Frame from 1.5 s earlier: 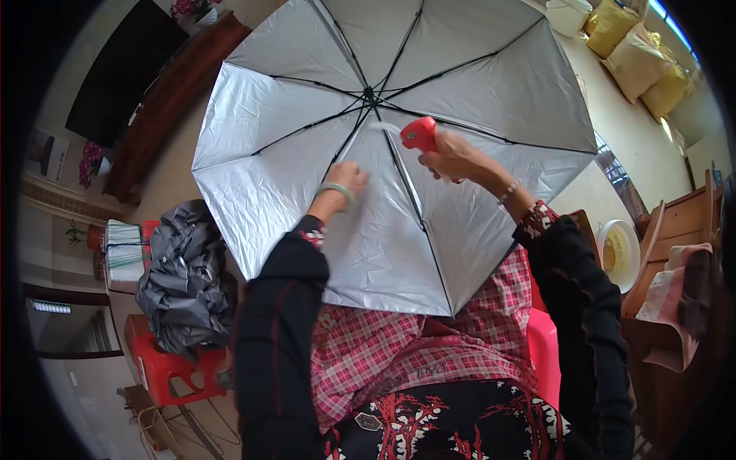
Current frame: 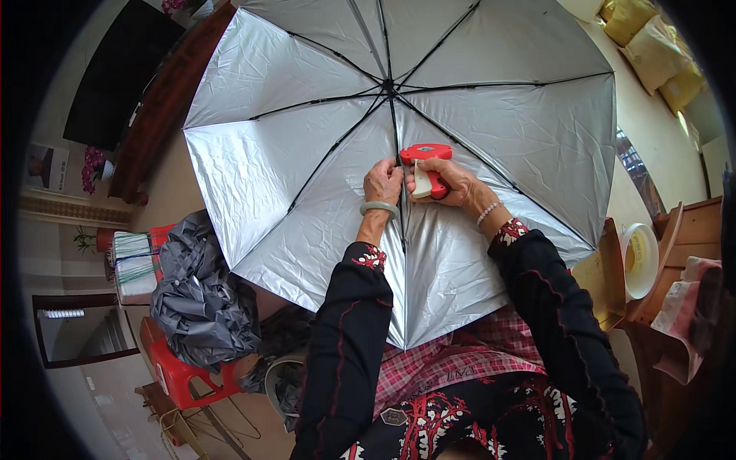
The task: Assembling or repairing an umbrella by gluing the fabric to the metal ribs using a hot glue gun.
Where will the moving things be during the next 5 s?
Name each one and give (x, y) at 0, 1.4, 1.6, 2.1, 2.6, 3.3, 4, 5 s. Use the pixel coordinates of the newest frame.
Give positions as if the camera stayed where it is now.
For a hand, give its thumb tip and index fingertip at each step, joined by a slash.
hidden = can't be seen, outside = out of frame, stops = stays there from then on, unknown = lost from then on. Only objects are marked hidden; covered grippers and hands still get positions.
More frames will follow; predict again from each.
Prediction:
right hand: (418, 162)/(410, 164) (410, 177)/(407, 174) (413, 174)/(408, 174) (422, 166)/(413, 169) (418, 168)/(414, 171) (415, 172)/(414, 169) (413, 174)/(408, 172) (421, 166)/(413, 167)

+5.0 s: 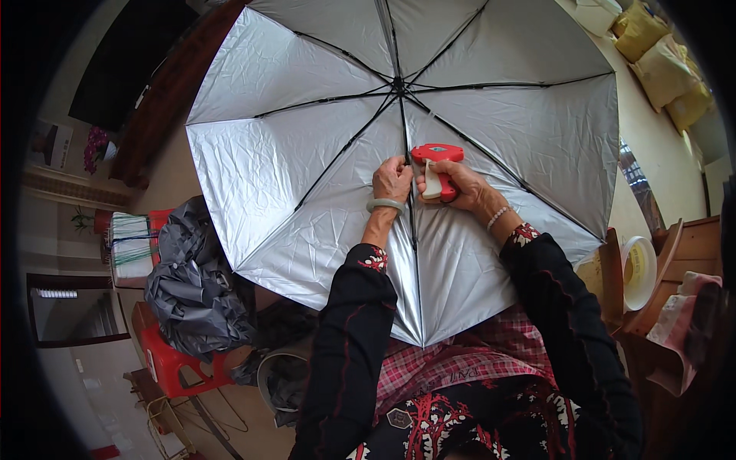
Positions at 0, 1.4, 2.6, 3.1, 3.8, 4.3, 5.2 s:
left hand: (407, 167)/(403, 161) (407, 169)/(401, 159) (405, 168)/(403, 163) (376, 150)/(369, 149) (409, 167)/(405, 160) stops
right hand: (431, 165)/(423, 165) (419, 175)/(415, 173) (428, 170)/(420, 167) (437, 165)/(433, 164) (435, 165)/(426, 167) (434, 164)/(424, 167) (428, 164)/(422, 167)

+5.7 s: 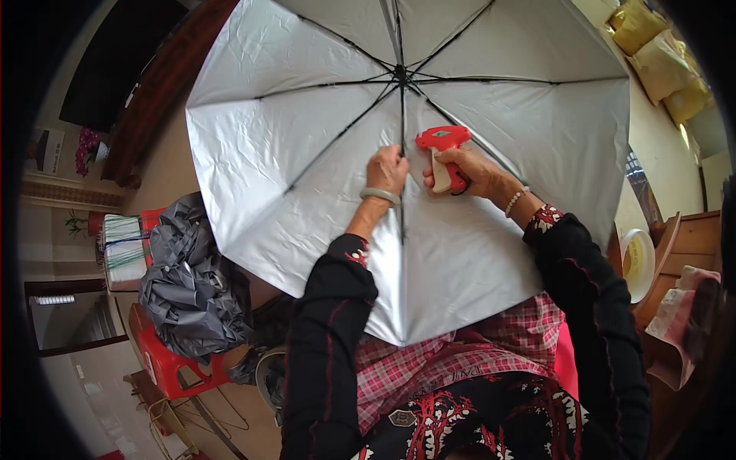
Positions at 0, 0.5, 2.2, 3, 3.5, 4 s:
red gun-shaped tool with white trigger: (445, 153) (426, 156) (432, 156) (432, 152) (445, 154) (430, 161)
left hand: (402, 158)/(398, 154) (396, 156)/(388, 147) (397, 152)/(393, 143) (397, 153)/(396, 145) (382, 139)/(375, 135) (404, 159)/(397, 152)
right hand: (438, 158)/(431, 157) (413, 161)/(408, 158) (426, 150)/(415, 151) (427, 153)/(422, 155) (435, 154)/(429, 152) (419, 161)/(414, 162)

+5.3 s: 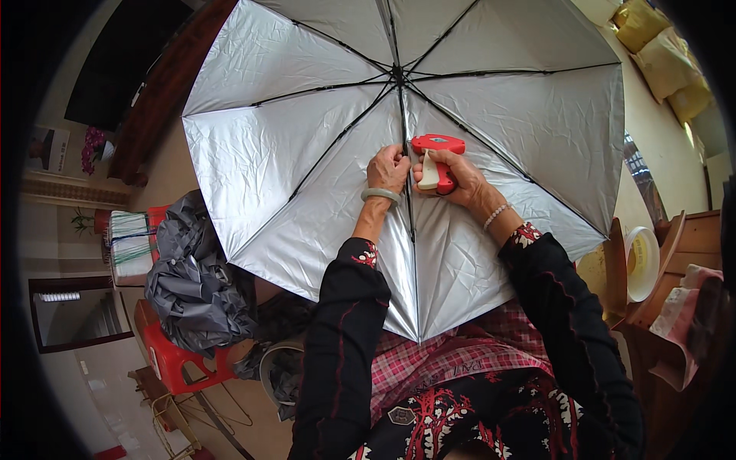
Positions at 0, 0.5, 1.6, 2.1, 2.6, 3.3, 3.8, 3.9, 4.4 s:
right hand: (433, 151)/(421, 154) (432, 151)/(421, 155) (444, 151)/(440, 155) (431, 153)/(427, 154) stops

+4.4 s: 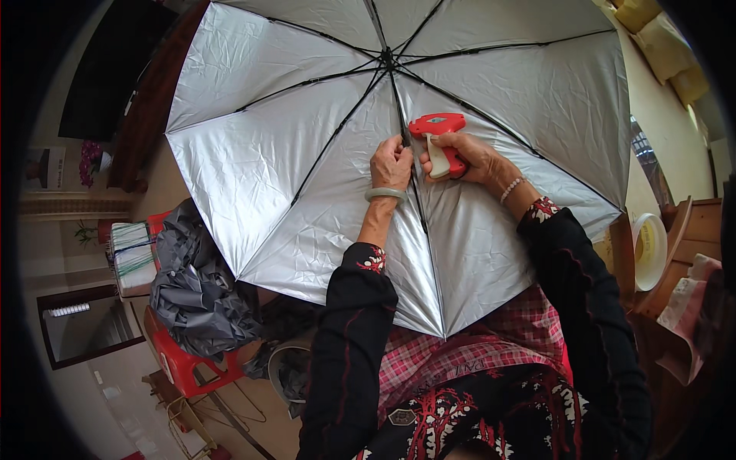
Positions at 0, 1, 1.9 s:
red gun-shaped tool with white trigger: (440, 138) (487, 110) (450, 153)
left hand: (407, 149)/(403, 140) (368, 140)/(361, 134) (414, 147)/(406, 136)
right hand: (434, 138)/(425, 142) (473, 116)/(469, 119) (436, 155)/(430, 154)

